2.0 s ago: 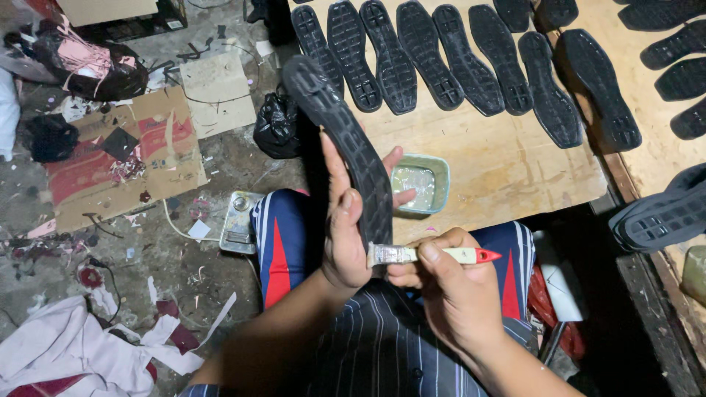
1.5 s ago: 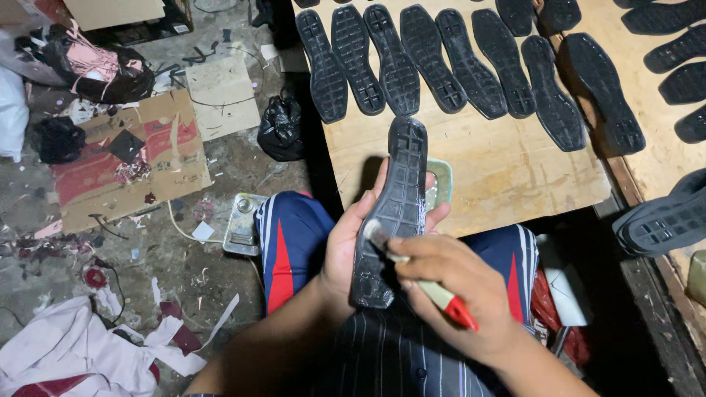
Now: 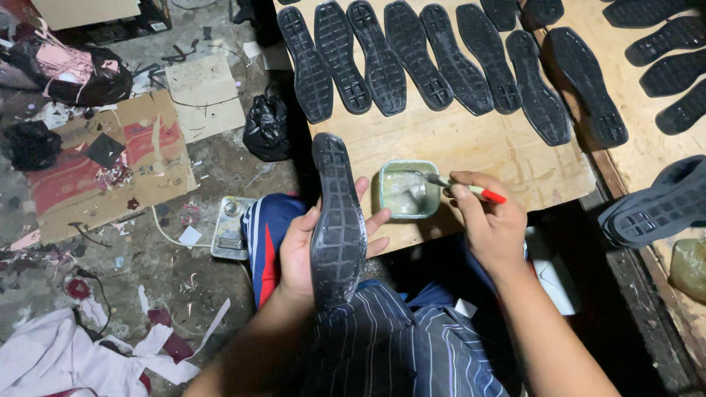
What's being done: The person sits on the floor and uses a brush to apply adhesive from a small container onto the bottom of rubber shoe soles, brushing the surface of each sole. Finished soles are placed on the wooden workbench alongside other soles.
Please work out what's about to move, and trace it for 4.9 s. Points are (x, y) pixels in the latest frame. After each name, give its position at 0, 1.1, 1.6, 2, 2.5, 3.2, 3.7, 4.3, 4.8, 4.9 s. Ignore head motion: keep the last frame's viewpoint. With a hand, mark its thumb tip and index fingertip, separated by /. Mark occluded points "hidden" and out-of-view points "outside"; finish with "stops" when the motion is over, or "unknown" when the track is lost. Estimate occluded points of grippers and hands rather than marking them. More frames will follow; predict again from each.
black rubber shoe sole: (338, 221) (385, 205) (397, 234) (401, 248) (386, 205) (382, 201) (384, 243) (368, 265) (353, 267) (353, 270)
glue brush with red-tipped handle: (463, 187) (437, 281) (469, 244) (502, 205) (400, 311) (438, 240) (465, 199) (471, 212) (481, 229) (480, 215)
left hand: (313, 208)/(349, 181) (331, 204)/(380, 164) (336, 216)/(405, 186) (336, 223)/(411, 204) (320, 168)/(390, 143) (325, 170)/(383, 140) (356, 219)/(393, 186) (338, 247)/(384, 219) (324, 251)/(374, 220) (329, 255)/(376, 225)
right hand: (459, 194)/(456, 184) (416, 283)/(419, 266) (451, 249)/(455, 233) (480, 206)/(492, 190) (388, 320)/(389, 302) (424, 248)/(427, 234) (443, 210)/(446, 196) (450, 226)/(453, 210) (472, 229)/(481, 211) (464, 226)/(468, 211)

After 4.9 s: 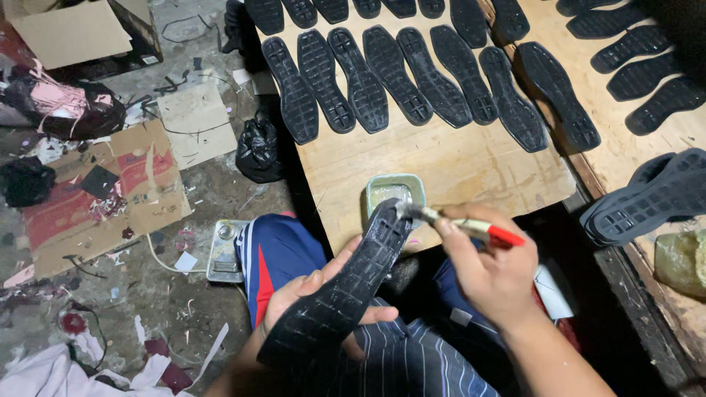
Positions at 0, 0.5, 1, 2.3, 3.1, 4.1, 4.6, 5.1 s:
black rubber shoe sole: (344, 285) (316, 270) (311, 274) (333, 291) (351, 271) (334, 228) (331, 251) (318, 249)
glue brush with red-tipped handle: (461, 223) (415, 203) (405, 208) (448, 238) (416, 262) (432, 211) (396, 203) (431, 241)
left hand: (319, 271)/(365, 239) (279, 251)/(325, 225) (280, 251)/(323, 225) (307, 277)/(350, 232) (316, 269)/(367, 218) (291, 214)/(323, 172) (301, 233)/(328, 202) (271, 251)/(329, 200)
right hand: (447, 234)/(449, 219) (412, 210)/(412, 197) (404, 215)/(398, 207) (442, 245)/(446, 232) (405, 271)/(407, 254) (425, 220)/(428, 205) (388, 213)/(393, 203) (435, 232)/(429, 229)

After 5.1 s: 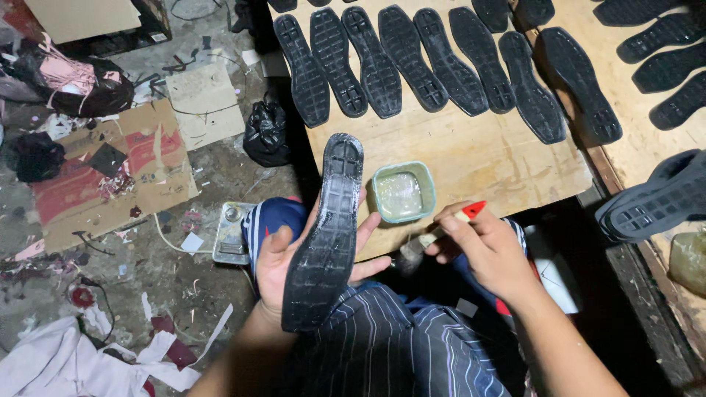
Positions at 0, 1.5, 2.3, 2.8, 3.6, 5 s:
black rubber shoe sole: (328, 234) (358, 189) (368, 193) (369, 232) (367, 266) (460, 230)
glue brush with red-tipped handle: (441, 230) (448, 266) (399, 319) (444, 224) (446, 189) (446, 189)
left hand: (281, 233)/(340, 185) (308, 173)/(356, 132) (325, 169)/(364, 132) (318, 205)/(378, 176) (322, 216)/(391, 224) (336, 218)/(380, 207)
right hand: (446, 221)/(440, 219) (425, 278)/(426, 261) (379, 321)/(382, 302) (428, 233)/(429, 223) (465, 209)/(456, 200) (484, 288)/(482, 224)

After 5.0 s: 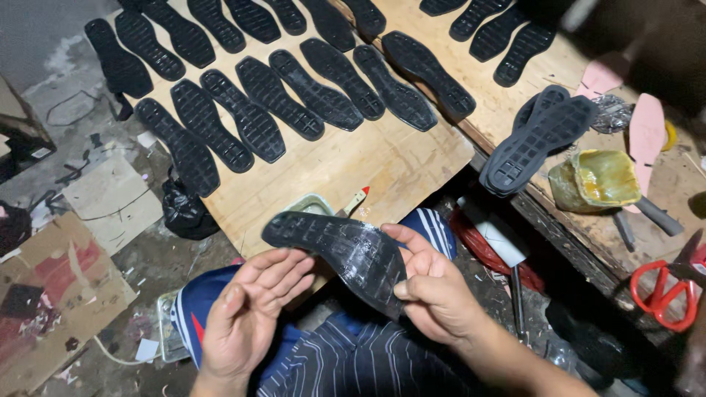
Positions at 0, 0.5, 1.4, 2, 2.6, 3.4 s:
black rubber shoe sole: (347, 251) (586, 44) (567, 37) (551, 55) stops
stack of dark rubber soles: (536, 139) (536, 139) (536, 139) (536, 139) (536, 139) (556, 128)
left hand: (233, 286)/(283, 253) (202, 282)/(205, 274) (223, 268)/(212, 256) (226, 268)/(218, 257) (228, 275)/(222, 262) (228, 279)/(222, 268)
right hand: (400, 291)/(382, 231) (581, 108)/(593, 67) (564, 54)/(566, 57) (591, 29)/(588, 30) (526, 171)/(506, 166) (527, 186)/(537, 152)

